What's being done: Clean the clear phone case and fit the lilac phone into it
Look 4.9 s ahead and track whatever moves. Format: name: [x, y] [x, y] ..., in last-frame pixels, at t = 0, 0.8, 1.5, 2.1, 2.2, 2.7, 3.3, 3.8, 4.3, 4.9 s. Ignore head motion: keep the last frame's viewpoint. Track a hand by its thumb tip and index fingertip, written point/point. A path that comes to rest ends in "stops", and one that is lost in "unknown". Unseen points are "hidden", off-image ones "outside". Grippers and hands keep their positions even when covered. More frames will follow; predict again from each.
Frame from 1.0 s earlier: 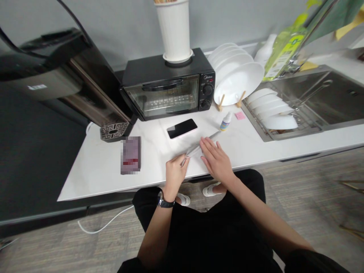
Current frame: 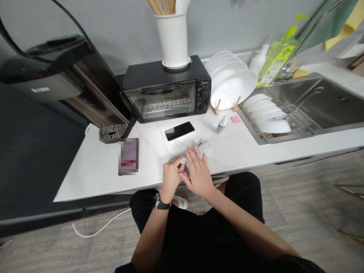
clear phone case: [200, 149] [199, 148] [197, 150] [195, 154] [198, 154] hidden hidden hidden [199, 154] [199, 153]
grey cleaning cloth: [191, 155] [188, 157] [192, 155] [205, 151] [216, 144] [194, 156] [195, 155] [189, 158] [183, 161] [186, 161]
left hand: [182, 162]/[185, 167] [181, 163]/[182, 170] [182, 162]/[185, 166] [184, 161]/[187, 164] [186, 160]/[190, 159] [184, 161]/[186, 165] stops
right hand: [179, 173]/[186, 150] [179, 177]/[180, 155] [187, 174]/[186, 152] [198, 165]/[194, 148] [205, 158]/[204, 140] [191, 170]/[188, 152] [187, 171]/[187, 152] [179, 178]/[178, 156] [176, 183]/[174, 160] [179, 185]/[177, 160]

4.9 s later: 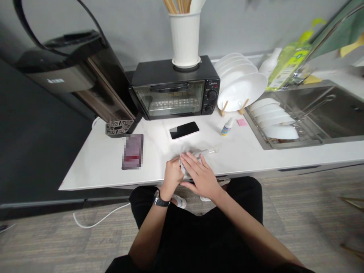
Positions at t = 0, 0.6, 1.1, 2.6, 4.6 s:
grey cleaning cloth: [190, 160] [195, 157] [190, 159] [213, 146] [191, 158]
left hand: [186, 161]/[188, 166] [187, 160]/[189, 166] [185, 161]/[187, 167] [191, 159]/[194, 158] [186, 159]/[187, 165]
right hand: [181, 183]/[181, 157] [183, 178]/[183, 156] [180, 177]/[179, 158] [198, 157]/[204, 143] [187, 167]/[179, 154]

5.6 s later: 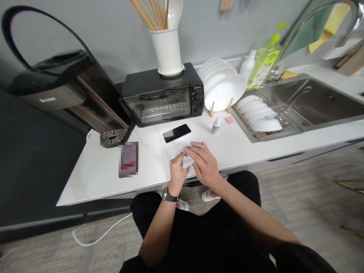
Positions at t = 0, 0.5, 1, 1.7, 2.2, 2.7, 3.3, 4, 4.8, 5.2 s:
clear phone case: hidden hidden [191, 153] [191, 154] [190, 155] [193, 156] [194, 154] [193, 153] [192, 152] [183, 155]
grey cleaning cloth: [189, 157] [191, 157] [197, 153] [191, 155] [197, 157] [211, 155] [183, 154] [183, 155] [182, 160] [194, 150]
right hand: [191, 162]/[181, 150] [191, 163]/[179, 154] [198, 156]/[189, 145] [195, 155]/[184, 146] [201, 157]/[191, 152] [217, 152]/[207, 150] [172, 174]/[173, 159] [168, 179]/[168, 162] [175, 182]/[174, 164] [184, 167]/[183, 151]

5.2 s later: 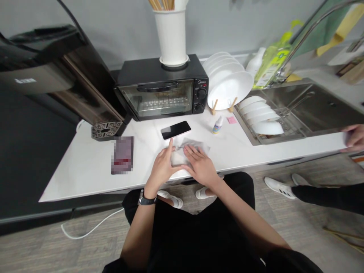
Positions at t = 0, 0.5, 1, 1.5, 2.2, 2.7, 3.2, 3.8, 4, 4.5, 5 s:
clear phone case: [181, 155] [186, 154] [183, 158] [192, 153] [187, 155] [192, 153] [192, 153] [184, 155] [191, 155] [193, 153] [185, 153]
grey cleaning cloth: [193, 150] [204, 149] [195, 155] [186, 160] [195, 159] [181, 163] [179, 160] [194, 152] [179, 164] [180, 156] [189, 153]
right hand: [181, 167]/[182, 150] [193, 164]/[194, 149] [189, 172]/[187, 156] [179, 178]/[176, 163] [191, 173]/[187, 159] [170, 180]/[169, 165] [171, 174]/[173, 158] [181, 167]/[183, 152] [171, 181]/[171, 165] [169, 176]/[171, 156] [178, 169]/[181, 151]

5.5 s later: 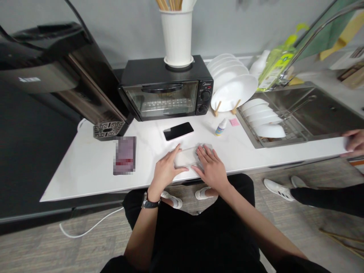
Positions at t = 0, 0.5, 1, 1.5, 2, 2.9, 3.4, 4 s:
grey cleaning cloth: [203, 153] [205, 156] [199, 163] [191, 164] [182, 164] [199, 153] [205, 153] [201, 151]
left hand: [186, 168]/[180, 143] [186, 169]/[181, 145] [186, 168]/[182, 145] [183, 167]/[182, 145] [178, 165]/[182, 146] [185, 168]/[182, 146] stops
right hand: [192, 166]/[194, 150] [197, 168]/[196, 152] [193, 173]/[192, 158] [184, 179]/[183, 162] [172, 185]/[174, 164] [188, 166]/[194, 147] [195, 166]/[201, 147] [189, 165]/[197, 146]

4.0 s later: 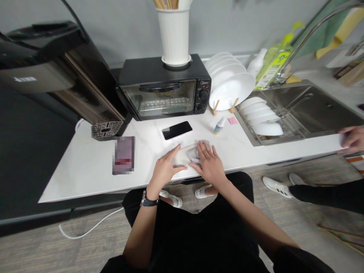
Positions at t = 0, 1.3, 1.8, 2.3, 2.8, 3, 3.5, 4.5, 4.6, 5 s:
grey cleaning cloth: [200, 150] [180, 158] [182, 154] [181, 157] [218, 150] [221, 152] [222, 152] [198, 151] [199, 148] [181, 155]
lilac phone: [177, 130] [177, 130] [177, 130] [177, 130] [177, 130] [181, 130] [175, 123] [188, 150] [188, 151] [191, 148]
left hand: [185, 167]/[181, 145] [181, 166]/[180, 145] [182, 166]/[180, 144] [182, 165]/[180, 144] [182, 148]/[179, 132] [179, 137]/[176, 124] [171, 130]/[171, 126] [189, 164]/[180, 140] [188, 163]/[178, 141] [180, 162]/[171, 140]
right hand: [189, 164]/[196, 145] [169, 174]/[175, 152] [173, 171]/[179, 149] [172, 174]/[177, 151] [222, 150]/[217, 145] [227, 148]/[221, 145] [228, 148]/[220, 146] [194, 156]/[193, 141] [194, 160]/[192, 145] [173, 176]/[172, 157]

